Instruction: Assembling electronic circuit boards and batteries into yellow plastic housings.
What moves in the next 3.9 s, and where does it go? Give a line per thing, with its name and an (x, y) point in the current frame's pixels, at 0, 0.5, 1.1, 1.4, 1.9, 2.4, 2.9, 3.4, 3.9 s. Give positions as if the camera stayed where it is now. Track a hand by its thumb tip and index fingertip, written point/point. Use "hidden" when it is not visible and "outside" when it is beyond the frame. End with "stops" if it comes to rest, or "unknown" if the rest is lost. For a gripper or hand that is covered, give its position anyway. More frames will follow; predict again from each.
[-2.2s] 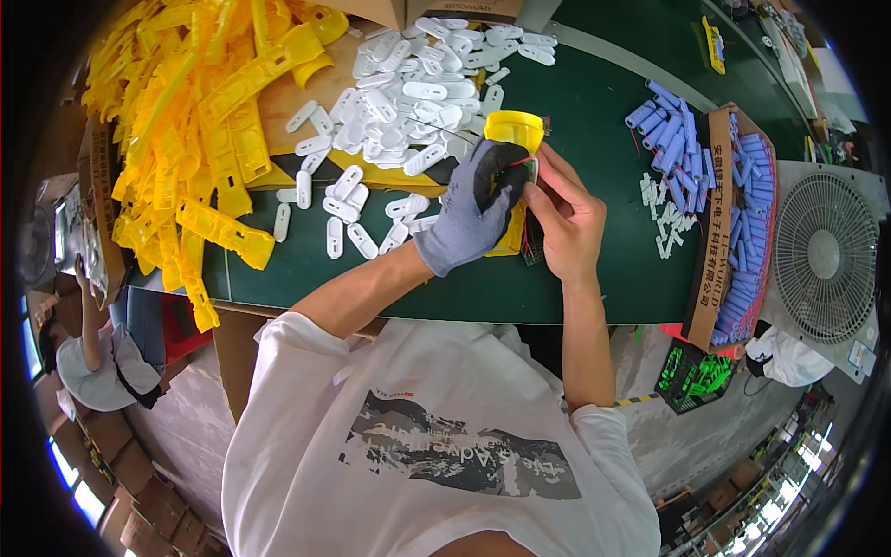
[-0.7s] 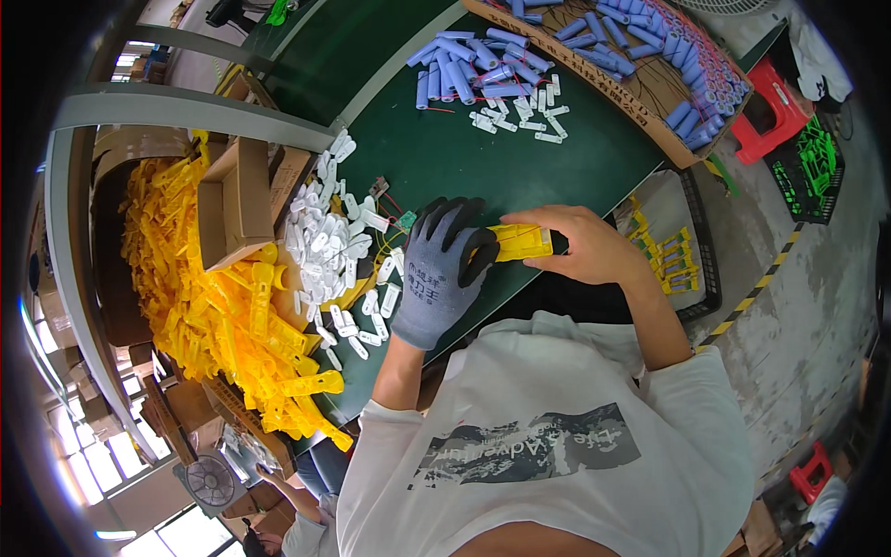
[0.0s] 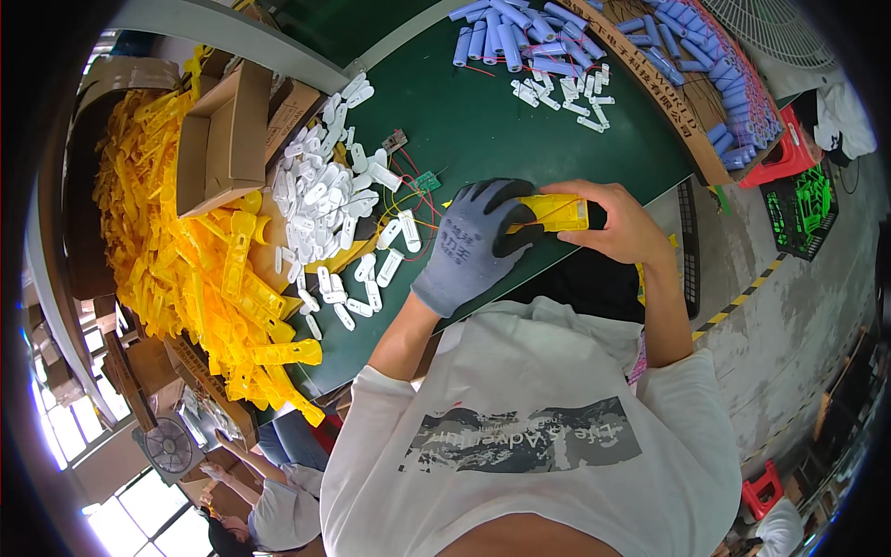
yellow plastic housing: (535, 213) (529, 212) (513, 195) (510, 192) (514, 202) (510, 200) (510, 201) (507, 200) (522, 193)
purple cylindrical battery: hidden hidden (515, 37) (552, 93) (515, 188) (519, 186) (518, 183) (519, 182) (540, 181)
left hand: (522, 244)/(527, 217) (509, 235)/(506, 218) (502, 217)/(497, 204) (499, 216)/(493, 203) (502, 215)/(488, 192) (498, 208)/(488, 196) (494, 207)/(486, 199) (495, 214)/(488, 198) (508, 211)/(498, 186)
right hand: (564, 238)/(545, 192) (572, 231)/(554, 189) (511, 57)/(515, 28) (538, 105)/(540, 82) (524, 192)/(520, 171) (538, 188)/(525, 174) (532, 193)/(520, 173) (539, 190)/(523, 171) (552, 189)/(544, 177)

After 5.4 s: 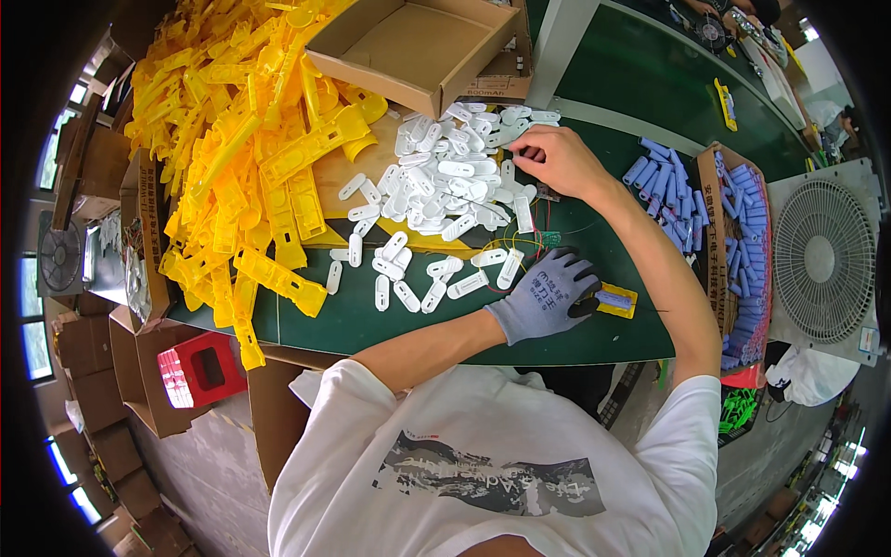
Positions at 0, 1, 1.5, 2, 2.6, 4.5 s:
yellow plastic housing: (599, 297) (590, 293) (578, 299) (572, 295) (671, 215) (643, 80)
purple cylindrical battery: (611, 299) (608, 297) (601, 301) (599, 303) (683, 243) hidden
small white plastic cover: (510, 146) (610, 166) (626, 312) (620, 311) hidden hidden
left hand: (591, 308)/(592, 288) (579, 307)/(586, 285) (567, 318)/(583, 289) (565, 317)/(583, 288) (576, 333)/(603, 301) (479, 357)/(486, 334)
right hand: (520, 159)/(517, 152) (626, 174)/(627, 170) (630, 325)/(637, 322) (618, 332)/(626, 324) (673, 271)/(688, 275) (799, 532)/(793, 537)

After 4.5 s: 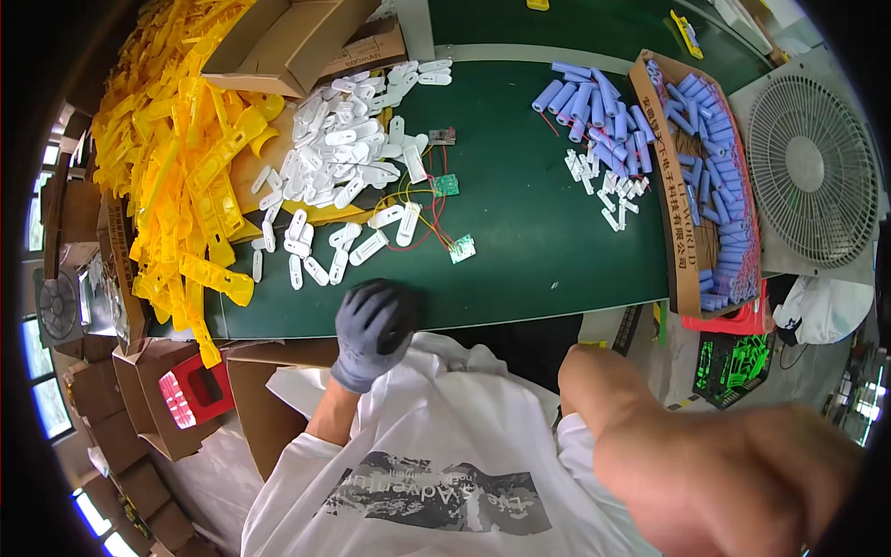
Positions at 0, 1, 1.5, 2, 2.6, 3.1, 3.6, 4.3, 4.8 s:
yellow plastic housing: hidden hidden hidden (311, 221) (409, 208) (376, 240) (421, 257) (424, 255) (418, 224)
green circuit board with wires and white module: (462, 249) (462, 249) (462, 249) (475, 251) (611, 261) hidden hidden hidden hidden
left hand: (403, 326)/(399, 299) (217, 184)/(200, 155) (204, 189)/(188, 167) (331, 278)/(306, 247) (407, 265)/(382, 227) (401, 241)/(387, 224) (446, 255)/(411, 227) (465, 273)/(446, 226) (459, 235)/(454, 202)

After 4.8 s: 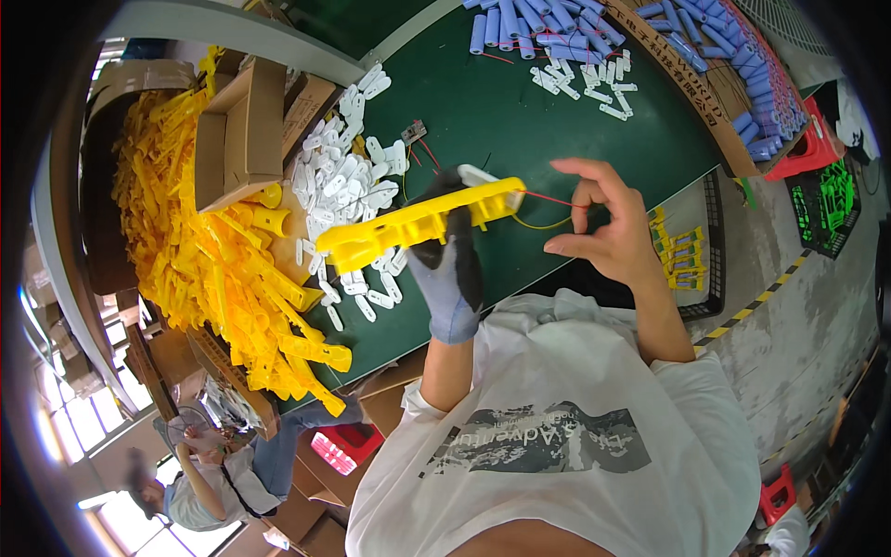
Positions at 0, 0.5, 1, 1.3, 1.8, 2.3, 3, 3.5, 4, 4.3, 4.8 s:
yellow plastic housing: (422, 224) (364, 195) (296, 164) (276, 158) (308, 125) (423, 99) (472, 121) (493, 140) (497, 143) (499, 144) (493, 147)
green circuit board with wires and white module: hidden hidden (530, 160) (547, 140) (580, 149) (554, 114) (517, 131) (500, 114) (503, 119) (508, 118) (493, 118)
left hand: (463, 213)/(444, 185) (436, 163)/(412, 140) (340, 149)/(329, 99) (300, 148)/(313, 96) (312, 129)/(325, 99) (451, 143)/(415, 80) (496, 128)/(471, 91) (443, 108)/(505, 117) (450, 111)/(507, 122) (476, 111)/(507, 125) (480, 116)/(498, 121)
right hand: (547, 247)/(552, 169) (515, 224)/(515, 156) (523, 180)/(529, 138) (529, 167)/(546, 134) (588, 170)/(606, 134) (560, 95)/(562, 90) (534, 135)/(523, 115) (523, 123)/(519, 103) (526, 127)/(522, 110) (527, 129)/(523, 111) (518, 129)/(517, 139)

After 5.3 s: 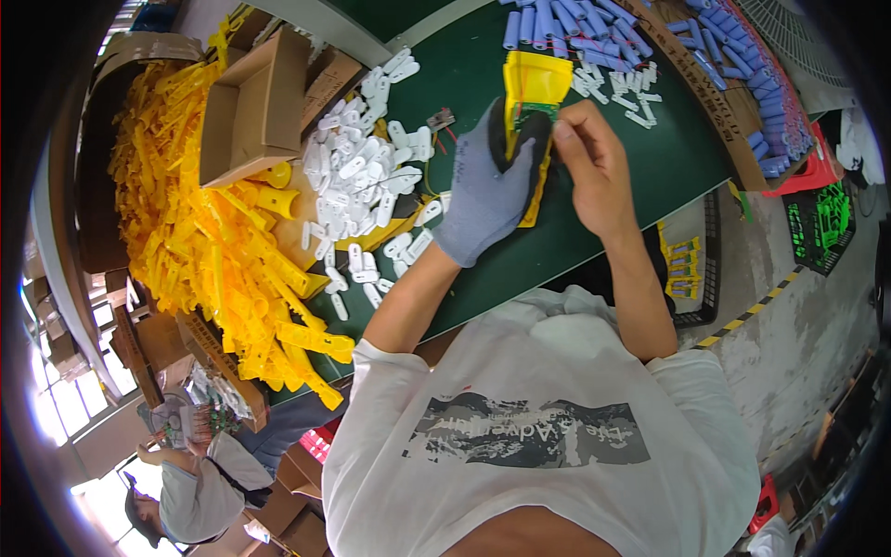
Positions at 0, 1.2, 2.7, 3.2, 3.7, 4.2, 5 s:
yellow plastic housing: (532, 139) (546, 172) (557, 186) (542, 188) (539, 182) (543, 161) (497, 182)
green circuit board with wires and white module: (539, 113) (535, 155) hidden hidden (524, 176) (533, 146) (492, 162)
purple cylindrical battery: hidden (612, 7) (583, 189) (564, 192) (564, 189) (574, 185) (519, 208)
left hand: (533, 136)/(524, 117) (543, 176)/(514, 132) (529, 198)/(545, 177) (530, 200)/(536, 180) (497, 182)/(506, 154) (498, 197)/(489, 168) (481, 158)/(478, 137)
right hand: (554, 130)/(553, 141) (609, 28)/(621, 25) (585, 204)/(600, 201) (569, 205)/(576, 192) (572, 202)/(568, 183) (562, 204)/(582, 168) (511, 225)/(522, 193)

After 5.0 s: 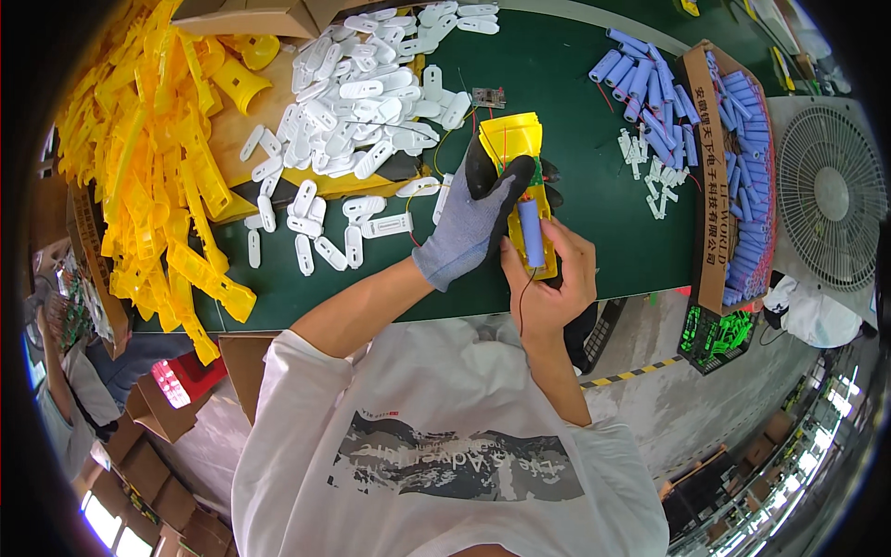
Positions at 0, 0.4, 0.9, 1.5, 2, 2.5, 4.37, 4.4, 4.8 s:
yellow plastic housing: (523, 195) (515, 191) (535, 223) (516, 205) (520, 207) (526, 221) (525, 234) stops
green circuit board with wires and white module: (530, 173) (529, 168) (539, 205) (513, 188) (533, 196) (538, 208) (540, 220) stops
purple cylindrical battery: (532, 233) (513, 229) (514, 268) (501, 254) (506, 250) (510, 261) stops
small white plastic cover: hidden hidden hidden (454, 114) (591, 211) (572, 246) (554, 236) (554, 237) (558, 228)
left hand: (528, 165)/(526, 139) (527, 158)/(525, 130) (564, 229)/(566, 164) (543, 199)/(535, 132) (536, 178)/(522, 133) (542, 194)/(538, 149) (541, 206)/(539, 200) stops
right hand: (507, 241)/(546, 221) (594, 235)/(593, 207) (573, 121)/(570, 111) (477, 112)/(482, 98) (591, 211)/(585, 206) (576, 220)/(588, 229) (546, 237)/(563, 237) (546, 236)/(564, 237) (549, 229)/(568, 236)

